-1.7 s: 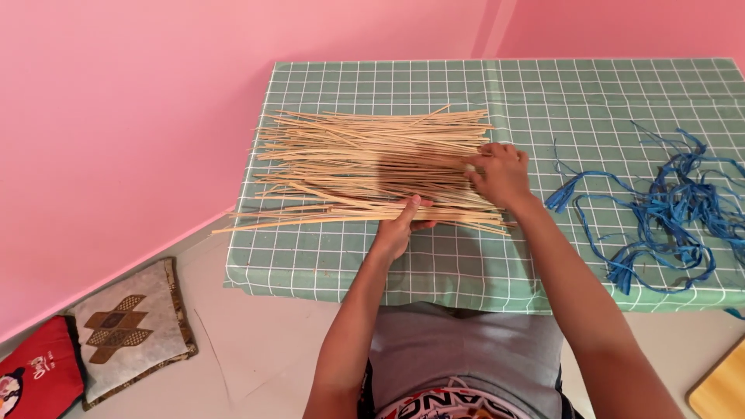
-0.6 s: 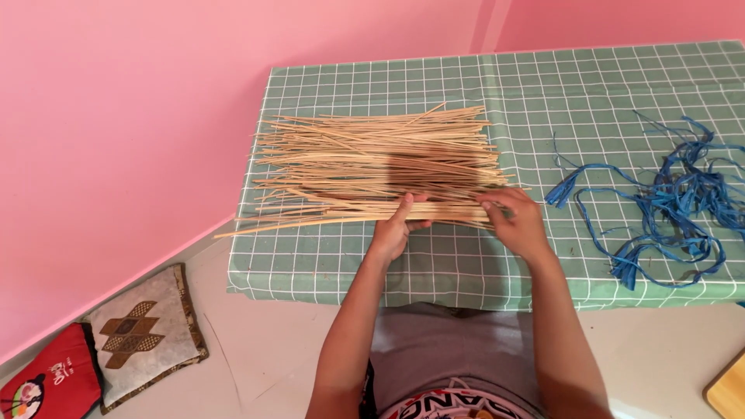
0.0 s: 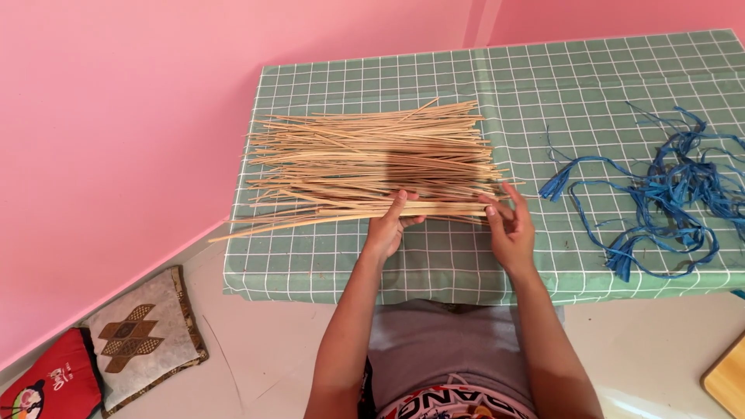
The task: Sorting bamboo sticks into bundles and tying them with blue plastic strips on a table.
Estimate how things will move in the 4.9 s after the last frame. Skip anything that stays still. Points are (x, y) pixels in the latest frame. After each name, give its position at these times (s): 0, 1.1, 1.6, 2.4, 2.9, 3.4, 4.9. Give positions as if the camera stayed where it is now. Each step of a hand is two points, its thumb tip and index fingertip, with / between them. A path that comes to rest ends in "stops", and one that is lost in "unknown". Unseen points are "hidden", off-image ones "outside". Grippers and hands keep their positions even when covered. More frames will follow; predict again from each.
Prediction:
right hand: (489, 210)/(507, 182) (469, 172)/(465, 166) (486, 179)/(481, 177) (480, 189)/(481, 180) (465, 176)/(462, 171) (490, 158)/(487, 159) (506, 212)/(536, 186)

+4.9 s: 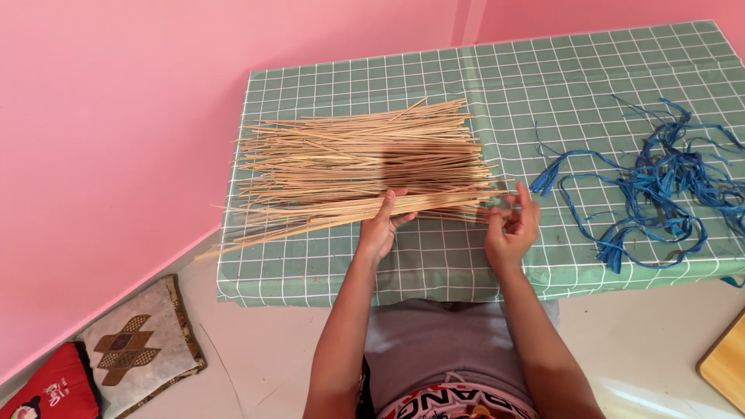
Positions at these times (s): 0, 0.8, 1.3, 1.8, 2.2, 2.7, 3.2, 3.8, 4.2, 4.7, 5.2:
single bamboo stick: hidden hidden hidden hidden hidden hidden hidden hidden (395, 140) (368, 197) hidden
right hand: (498, 210)/(526, 183) (492, 211)/(537, 181) (481, 211)/(490, 185) (496, 201)/(509, 196) (494, 200)/(496, 196) (493, 203)/(488, 190) (458, 210)/(468, 203) (481, 197)/(478, 194) (506, 165)/(505, 162) (461, 195)/(454, 193) (484, 195)/(533, 178)

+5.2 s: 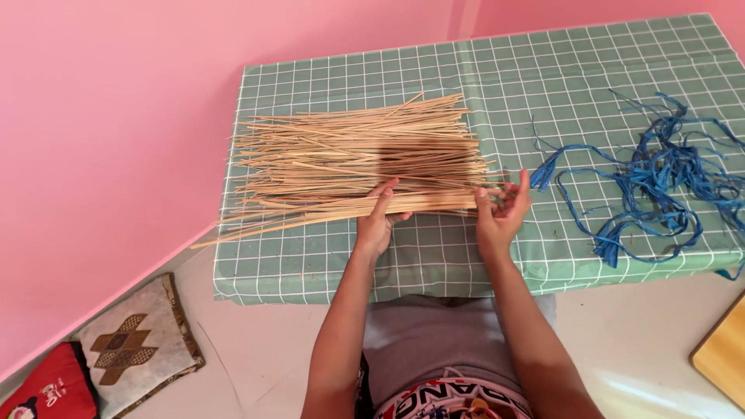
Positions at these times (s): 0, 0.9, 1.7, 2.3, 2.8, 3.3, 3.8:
left hand: (387, 190)/(393, 180) (386, 189)/(396, 185) (386, 188)/(398, 189) (384, 188)/(395, 190) (385, 188)/(401, 192) (386, 190)/(400, 194) (392, 191)/(396, 176)
right hand: (481, 191)/(530, 172) (464, 197)/(511, 171) (467, 197)/(529, 173) (459, 199)/(475, 173) (490, 175)/(489, 164) (458, 172)/(454, 166) (461, 191)/(453, 197)

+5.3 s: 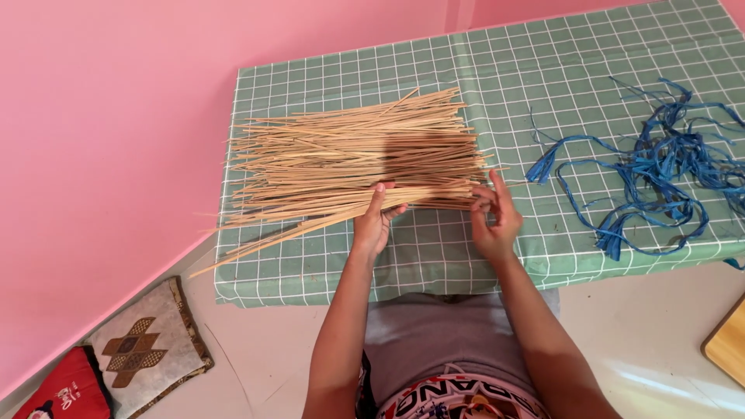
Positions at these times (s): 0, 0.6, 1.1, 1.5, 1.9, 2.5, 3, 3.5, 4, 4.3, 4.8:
right hand: (476, 206)/(492, 172) (473, 202)/(480, 175) (477, 203)/(480, 177) (463, 205)/(468, 187) (446, 210)/(460, 208) (494, 173)/(494, 170) (449, 187)/(446, 183) (468, 185)/(511, 155) (467, 198)/(507, 169) (467, 194)/(496, 168) (464, 194)/(511, 167)

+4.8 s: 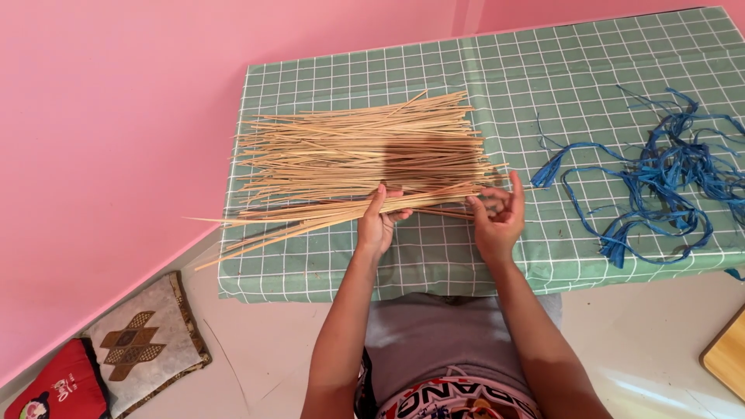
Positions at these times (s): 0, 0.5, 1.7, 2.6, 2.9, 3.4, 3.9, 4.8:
single bamboo stick: hidden hidden hidden hidden hidden (387, 162) (366, 193) hidden
left hand: (377, 186)/(398, 192) (379, 186)/(399, 191) (382, 185)/(400, 192) (376, 182)/(396, 190) (378, 183)/(400, 192) (385, 184)/(405, 190) (391, 188)/(401, 177) (381, 185)/(397, 185)
right hand: (471, 198)/(519, 173) (470, 196)/(518, 171) (468, 198)/(509, 168) (471, 225)/(477, 200) (479, 200)/(481, 203) (502, 174)/(498, 170) (460, 188)/(452, 190) (480, 202)/(536, 174)

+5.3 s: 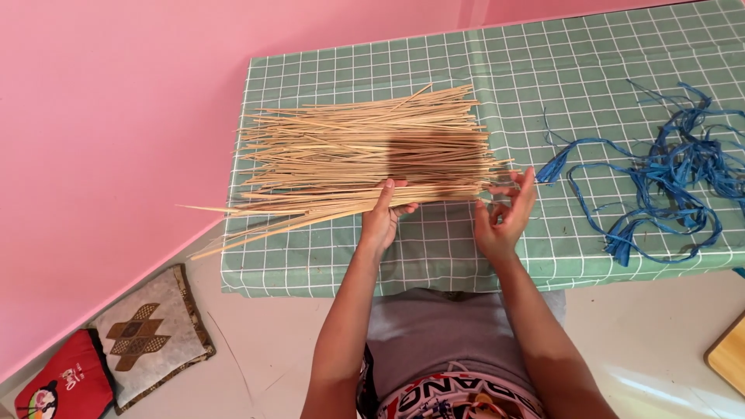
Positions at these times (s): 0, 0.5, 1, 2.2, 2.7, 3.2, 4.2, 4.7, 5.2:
single bamboo stick: hidden hidden hidden hidden (390, 118) (371, 188) hidden hidden hidden
right hand: (479, 199)/(523, 167) (482, 199)/(518, 168) (483, 201)/(506, 173) (477, 192)/(478, 189) (492, 170)/(486, 167) (479, 181)/(477, 169) (486, 199)/(533, 165) (485, 201)/(530, 166) (487, 197)/(502, 171)

